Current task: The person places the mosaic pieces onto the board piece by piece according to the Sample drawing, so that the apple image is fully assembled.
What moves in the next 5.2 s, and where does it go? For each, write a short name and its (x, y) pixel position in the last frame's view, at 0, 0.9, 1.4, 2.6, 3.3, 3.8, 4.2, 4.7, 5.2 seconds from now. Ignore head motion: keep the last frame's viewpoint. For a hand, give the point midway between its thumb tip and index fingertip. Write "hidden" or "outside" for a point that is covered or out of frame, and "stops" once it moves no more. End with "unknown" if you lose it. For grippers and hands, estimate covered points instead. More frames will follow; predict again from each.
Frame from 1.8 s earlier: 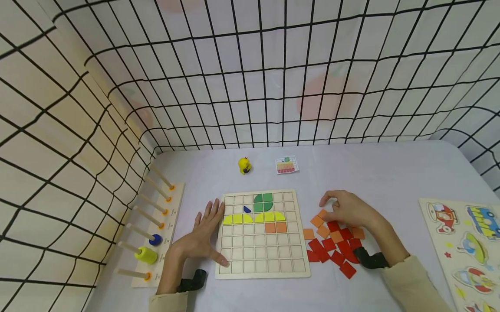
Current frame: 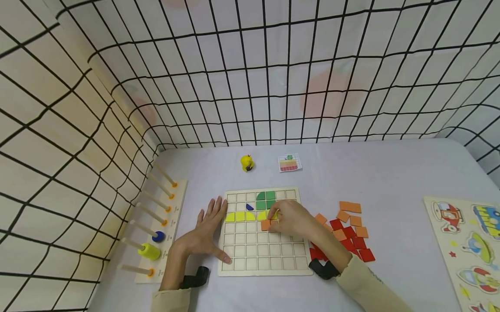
orange square tile: (320, 218) (320, 218) (320, 218) (313, 217) (310, 211) (256, 223) (251, 226) stops
right hand: (271, 225) (267, 227) (265, 226) (319, 217) (311, 213) (261, 224) (257, 228) (260, 224) (314, 224)

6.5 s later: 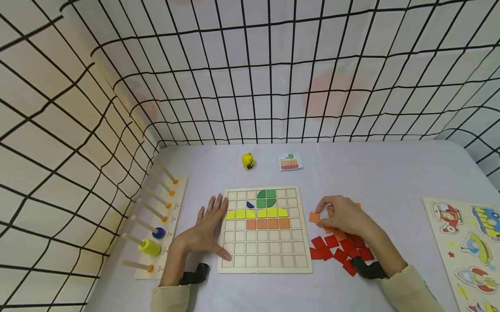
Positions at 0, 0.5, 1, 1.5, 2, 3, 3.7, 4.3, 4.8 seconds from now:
orange square tile: (315, 218) (274, 220) (242, 224) stops
right hand: (319, 219) (280, 219) (248, 224) (245, 225) (247, 223) (348, 204) (344, 205) stops

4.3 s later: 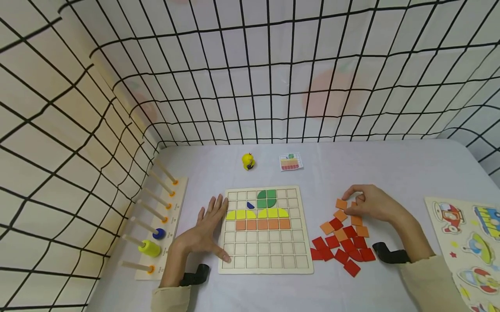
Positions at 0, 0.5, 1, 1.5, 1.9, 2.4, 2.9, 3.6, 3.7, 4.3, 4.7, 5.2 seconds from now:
orange square tile: (341, 204) (339, 202) (278, 209) (232, 225) stops
orange square tile: (341, 216) (341, 216) (341, 216) (341, 216) (341, 216) (341, 216) (341, 216) (341, 216) (341, 216) (338, 212) (299, 225) (288, 236)
right hand: (345, 205) (344, 203) (283, 209) (239, 225) (237, 225) (237, 223) (295, 208) (344, 214) (343, 214) (340, 213) (305, 225) (294, 236)

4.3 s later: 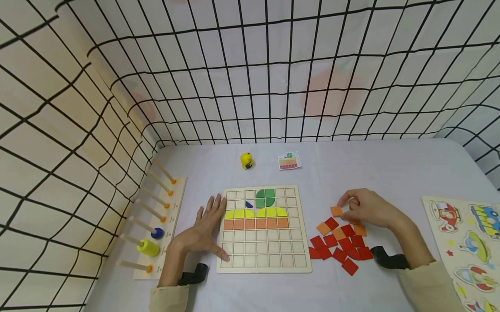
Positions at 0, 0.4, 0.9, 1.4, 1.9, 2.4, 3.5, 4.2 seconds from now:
orange square tile: (337, 211) (297, 225) (287, 235) stops
orange square tile: (355, 206) (355, 206) (355, 206) (355, 206) (354, 206) (354, 205) (274, 234) (272, 235)
right hand: (339, 212) (303, 225) (292, 236) (288, 235) (315, 208) (357, 207) (280, 236) (277, 236)

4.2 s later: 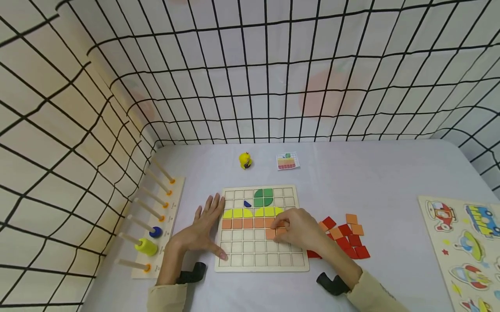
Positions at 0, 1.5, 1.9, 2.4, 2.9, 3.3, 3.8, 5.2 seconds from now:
orange square tile: (352, 219) (353, 221) (351, 220) (352, 209) (349, 208) (286, 219) (261, 232) (259, 233)
right hand: (275, 235) (354, 222) (353, 219) (355, 210) (352, 210) (293, 220) (267, 233) (321, 222)

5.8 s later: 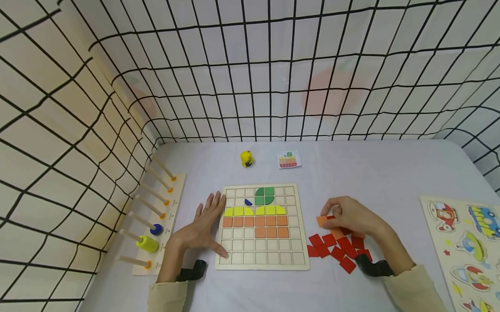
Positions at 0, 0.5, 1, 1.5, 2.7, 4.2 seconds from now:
orange square tile: (322, 221) (319, 213) (260, 230) (249, 232) stops
orange square tile: (337, 233) (337, 233) (337, 233) (337, 233) (337, 233) (329, 215)
right hand: (324, 220) (320, 214) (265, 229) (255, 234) (325, 219) (331, 216)

